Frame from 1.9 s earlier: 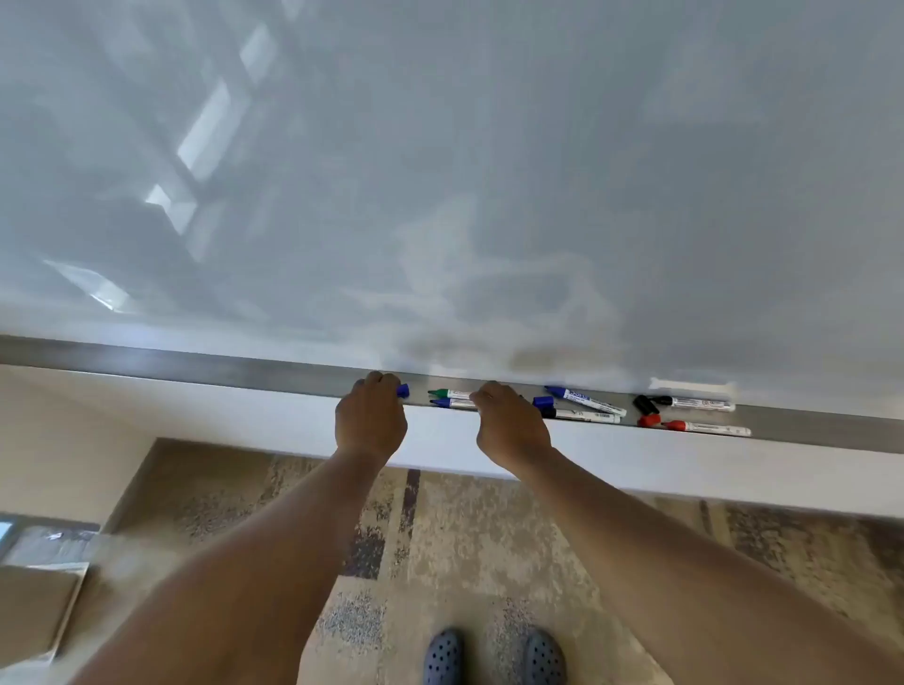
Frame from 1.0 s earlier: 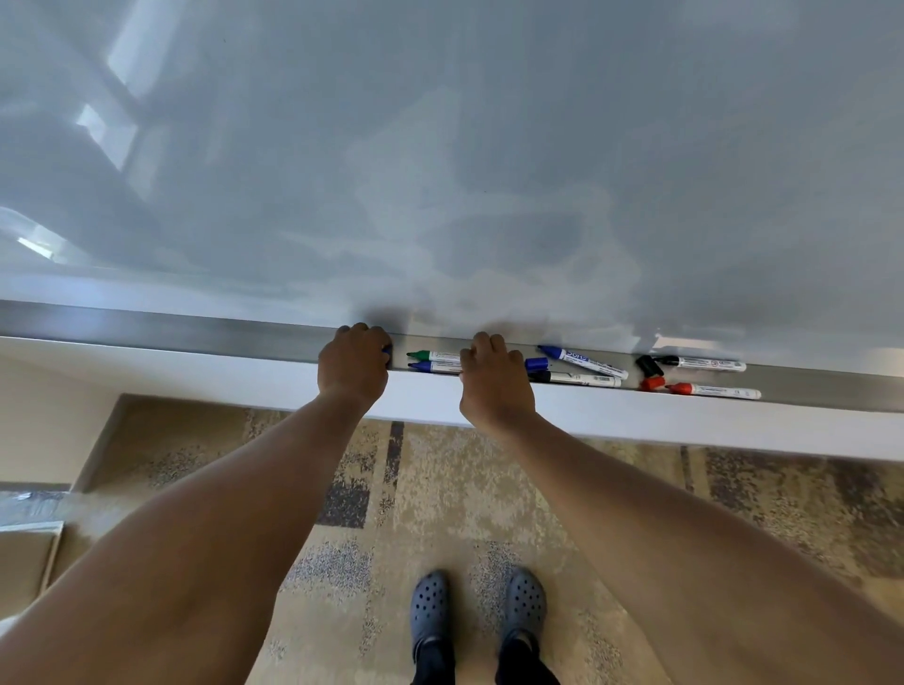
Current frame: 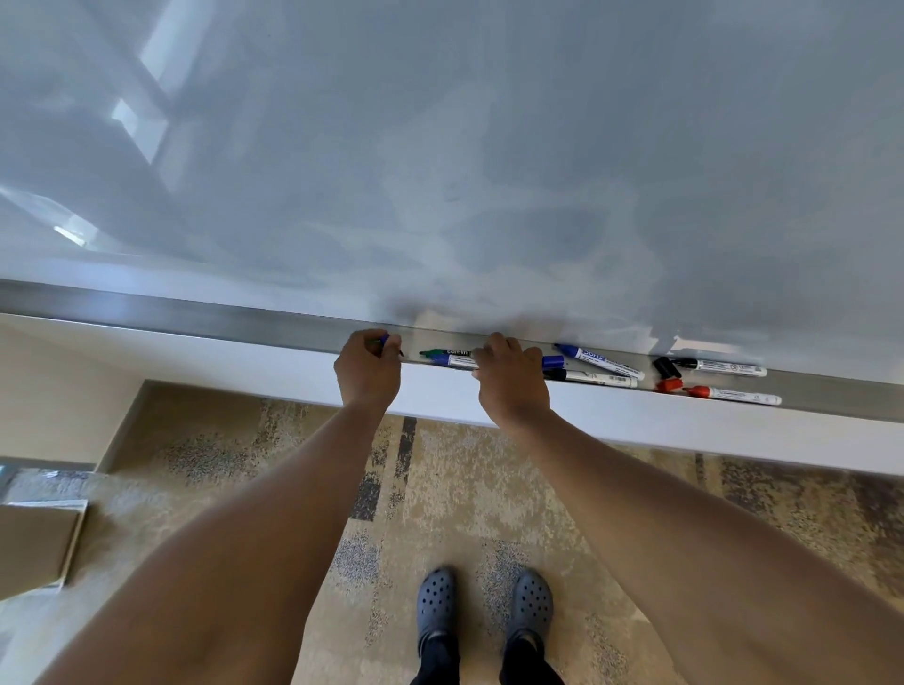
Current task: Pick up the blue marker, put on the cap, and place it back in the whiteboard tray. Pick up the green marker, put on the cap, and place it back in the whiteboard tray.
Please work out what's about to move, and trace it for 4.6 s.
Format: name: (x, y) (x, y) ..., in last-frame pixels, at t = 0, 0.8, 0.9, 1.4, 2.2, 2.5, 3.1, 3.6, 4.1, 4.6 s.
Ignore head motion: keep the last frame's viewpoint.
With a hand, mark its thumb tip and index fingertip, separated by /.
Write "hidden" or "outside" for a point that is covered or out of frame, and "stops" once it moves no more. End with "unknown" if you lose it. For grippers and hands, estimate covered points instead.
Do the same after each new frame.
blue marker: (465, 362) (444, 341) (444, 340) (448, 328) (465, 319) (476, 338) (475, 351) (463, 351) (469, 341) (469, 341)
blue marker cap: (383, 343) (386, 337) (390, 336) (404, 317) (429, 308) (440, 331) (448, 348) (441, 349) (441, 338) (441, 338)
green marker cap: hidden hidden hidden hidden hidden hidden (368, 338) (366, 338) (380, 340) (387, 336)
left hand: (391, 336)/(388, 336) (383, 329)/(388, 334) (387, 327)/(392, 334) (384, 308)/(397, 319) (410, 297)/(418, 304) (419, 327)/(428, 329) (378, 330)/(361, 325) (377, 336)/(357, 325) (385, 344)/(385, 333) (369, 338)/(386, 346)
right hand: (490, 371)/(482, 359) (477, 364)/(462, 350) (480, 366)/(465, 353) (475, 352)/(466, 325) (495, 341)/(475, 321) (505, 352)/(487, 342) (506, 366)/(491, 354) (492, 376)/(476, 361) (482, 382)/(470, 355) (487, 371)/(465, 350)

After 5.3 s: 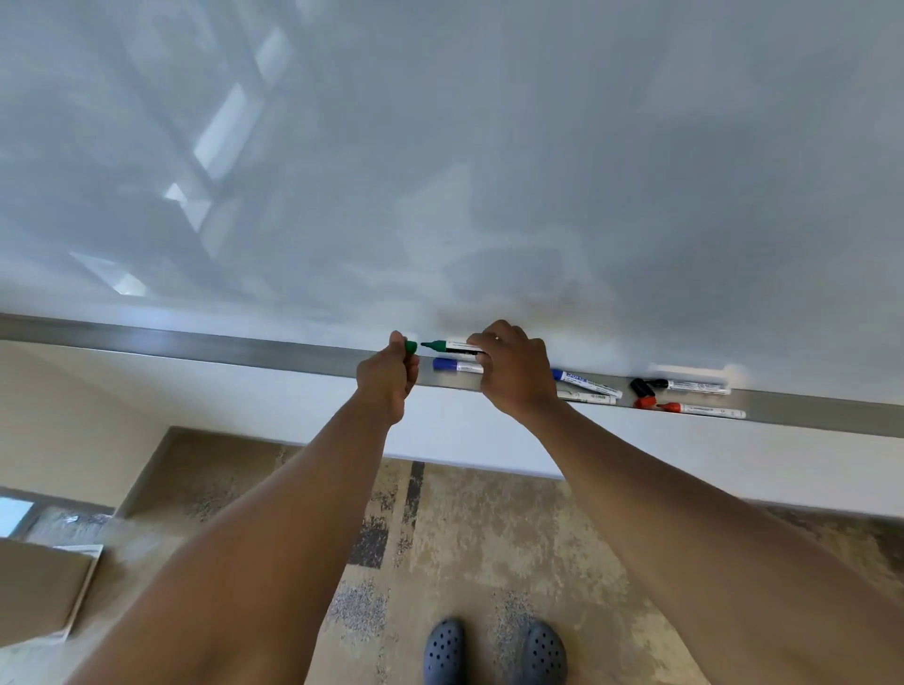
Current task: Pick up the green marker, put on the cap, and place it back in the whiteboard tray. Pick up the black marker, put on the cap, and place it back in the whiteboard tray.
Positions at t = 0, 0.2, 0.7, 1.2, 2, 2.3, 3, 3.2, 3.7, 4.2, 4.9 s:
green marker: (463, 347) (467, 344) (473, 330) (472, 313) (460, 336) (472, 355) (472, 374) (471, 377) (477, 382) stops
green marker cap: (410, 347) (412, 338) (435, 321) (430, 299) (431, 326) (439, 350) (442, 376) (443, 380) stops
black marker: (582, 397) (582, 397) (582, 397) (582, 397) (582, 397) (582, 397) (582, 397) (582, 397) (582, 397) (551, 396) (560, 399)
left hand: (402, 332)/(415, 348) (404, 324)/(418, 338) (423, 311)/(432, 319) (416, 287)/(425, 299) (421, 315)/(427, 321) (432, 340)/(435, 348) (433, 365)/(431, 368) (432, 372)/(437, 383) (463, 374)/(468, 374) (521, 382)/(522, 369) (525, 389)/(532, 384)
right hand: (491, 369)/(471, 347) (498, 365)/(476, 344) (502, 345)/(484, 326) (500, 320)/(482, 300) (490, 362)/(471, 328) (496, 369)/(483, 354) (499, 385)/(482, 373) (503, 392)/(487, 384) (532, 393)/(519, 380) (575, 403)/(562, 384) (582, 403)/(568, 386)

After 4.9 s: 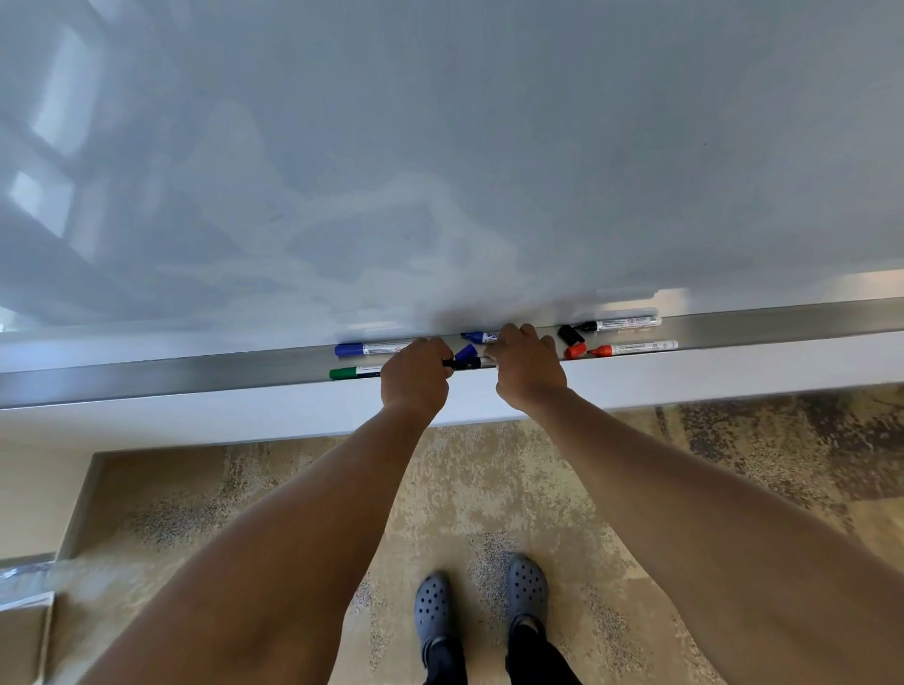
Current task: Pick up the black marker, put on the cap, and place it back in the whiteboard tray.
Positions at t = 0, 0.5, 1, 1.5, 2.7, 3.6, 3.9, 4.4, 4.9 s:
black marker: (487, 362) (496, 342) (508, 285) (503, 230) (516, 135) (498, 307) (491, 337) (487, 356) (482, 360)
black marker cap: (449, 363) (446, 349) (438, 290) (438, 235) (452, 129) (461, 314) (457, 343) (454, 358) (449, 362)
left hand: (442, 363)/(449, 355) (441, 349)/(449, 339) (435, 293)/(445, 276) (438, 239)/(453, 215) (410, 118)/(407, 105) (452, 317)/(448, 301) (448, 344)/(454, 338) (441, 354)/(448, 347) (437, 356)/(442, 357)
right hand: (506, 367)/(490, 350) (516, 364)/(495, 338) (543, 324)/(510, 287) (544, 259)/(504, 225) (540, 150)/(525, 125) (525, 311)/(504, 300) (522, 340)/(500, 329) (514, 358)/(497, 351) (506, 364)/(489, 351)

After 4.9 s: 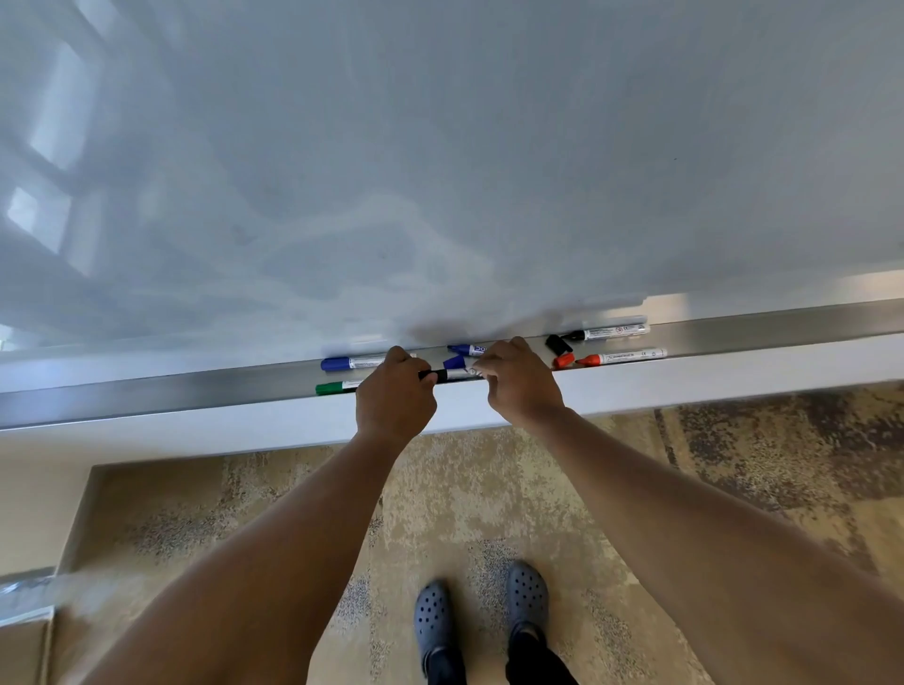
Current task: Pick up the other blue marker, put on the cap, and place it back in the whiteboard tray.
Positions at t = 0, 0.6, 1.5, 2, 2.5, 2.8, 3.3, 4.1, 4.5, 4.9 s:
blue marker with blue lettering: (479, 350) (488, 351) (507, 345) (500, 345) (480, 344) (472, 327) (464, 283) (457, 270) (458, 278) (455, 289)
blue marker cap: (455, 363) (458, 359) (436, 357) (421, 356) (420, 337) (426, 326) (410, 279) (395, 265) (393, 274) (396, 289)
left hand: (422, 370)/(428, 370) (466, 353)/(449, 353) (435, 345)/(436, 351) (409, 343)/(427, 358) (402, 327)/(426, 345) (400, 313)/(420, 328) (382, 265)/(402, 279) (356, 253)/(373, 253) (350, 254)/(378, 279) (353, 280)/(381, 301)
right hand: (493, 376)/(475, 363) (512, 367)/(497, 351) (527, 361)/(519, 345) (529, 365)/(509, 339) (510, 363)/(485, 337) (508, 348)/(482, 323) (510, 311)/(479, 282) (505, 294)/(477, 263) (496, 299)/(479, 275) (480, 301)/(475, 296)

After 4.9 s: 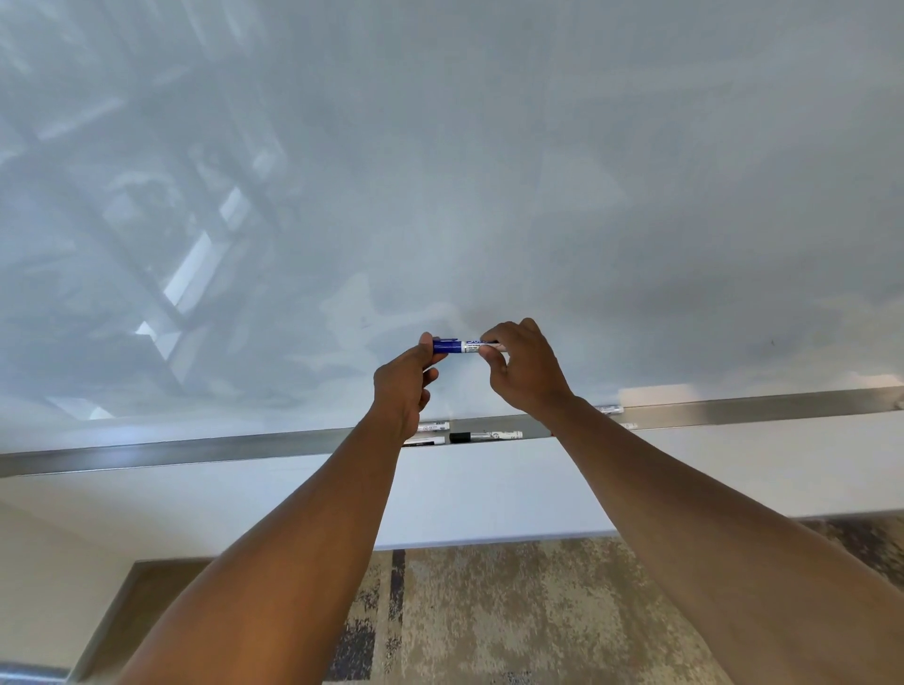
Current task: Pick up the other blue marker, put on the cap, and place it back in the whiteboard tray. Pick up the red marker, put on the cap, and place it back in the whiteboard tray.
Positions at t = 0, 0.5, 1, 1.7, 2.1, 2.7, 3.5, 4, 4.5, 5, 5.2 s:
blue marker: (431, 427) (431, 427) (431, 427) (431, 427) (401, 412) (397, 422) (396, 427) (412, 434) stops
blue marker with blue lettering: (476, 346) (469, 372) (482, 411) (480, 421) (477, 427) (475, 428) (478, 428) stops
blue marker cap: (445, 345) (440, 371) (458, 410) (459, 422) (458, 427) stops
left hand: (426, 334)/(437, 350) (427, 365)/(434, 368) (437, 417)/(439, 404) (425, 438)/(437, 412) (420, 440)/(434, 426) (418, 441)/(433, 426) (420, 437)/(436, 416) (459, 418)/(468, 410) (537, 417)/(543, 412) (557, 420)/(562, 416) (558, 424)/(564, 417)
right hand: (489, 348)/(486, 346) (490, 376)/(476, 365) (501, 416)/(487, 403) (499, 427)/(489, 416) (493, 434)/(484, 420) (492, 433)/(480, 420) (485, 429)/(485, 421) (513, 422)/(510, 420) (565, 425)/(563, 417) (597, 428)/(591, 423) (601, 425)/(595, 425)

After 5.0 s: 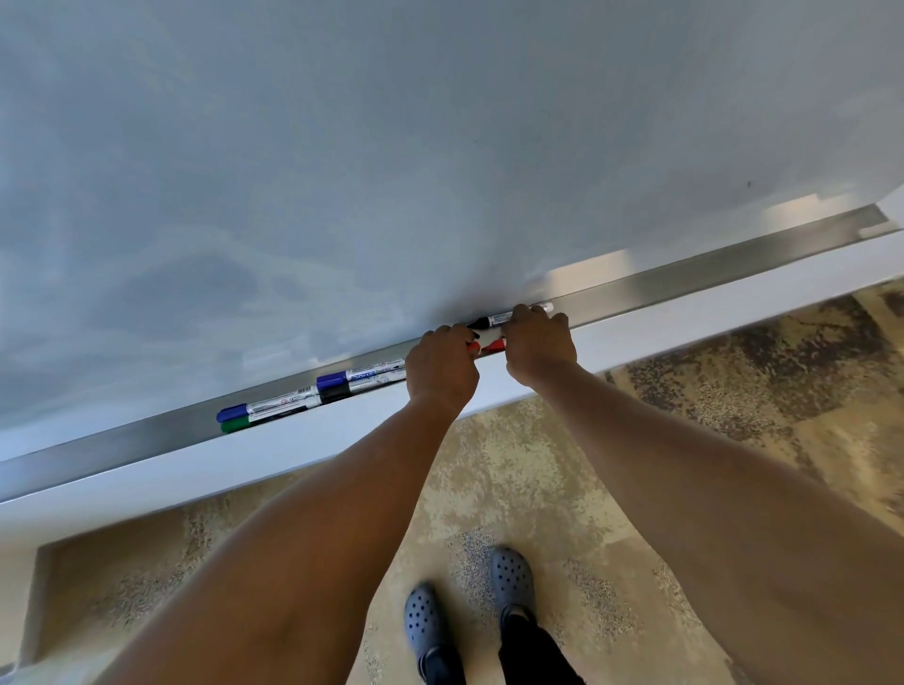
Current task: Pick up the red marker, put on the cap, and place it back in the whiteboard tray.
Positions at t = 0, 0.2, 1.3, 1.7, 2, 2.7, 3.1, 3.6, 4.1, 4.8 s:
red marker: (525, 336) (527, 337) (449, 290) (387, 220) (340, 166) (260, 104) (273, 92) (353, 218) (430, 311) (460, 344)
red marker cap: (472, 347) (474, 351) (365, 320) (257, 271) (182, 213) (118, 117) (142, 100) (280, 240) (395, 334) (430, 355)
left hand: (464, 343)/(472, 333) (467, 348)/(475, 333) (363, 320)/(367, 316) (244, 263)/(255, 261) (151, 208)/(180, 196) (4, 86)/(79, 103) (39, 83)/(101, 94) (241, 248)/(254, 231) (378, 345)/(392, 334) (410, 356)/(424, 351)
right hand: (519, 342)/(511, 333) (523, 336)/(516, 334) (468, 317)/(440, 289) (407, 247)/(361, 223) (361, 194)/(299, 164) (222, 123)/(206, 94) (227, 94)/(217, 81) (382, 228)/(334, 212) (461, 312)/(428, 305) (484, 341)/(456, 336)

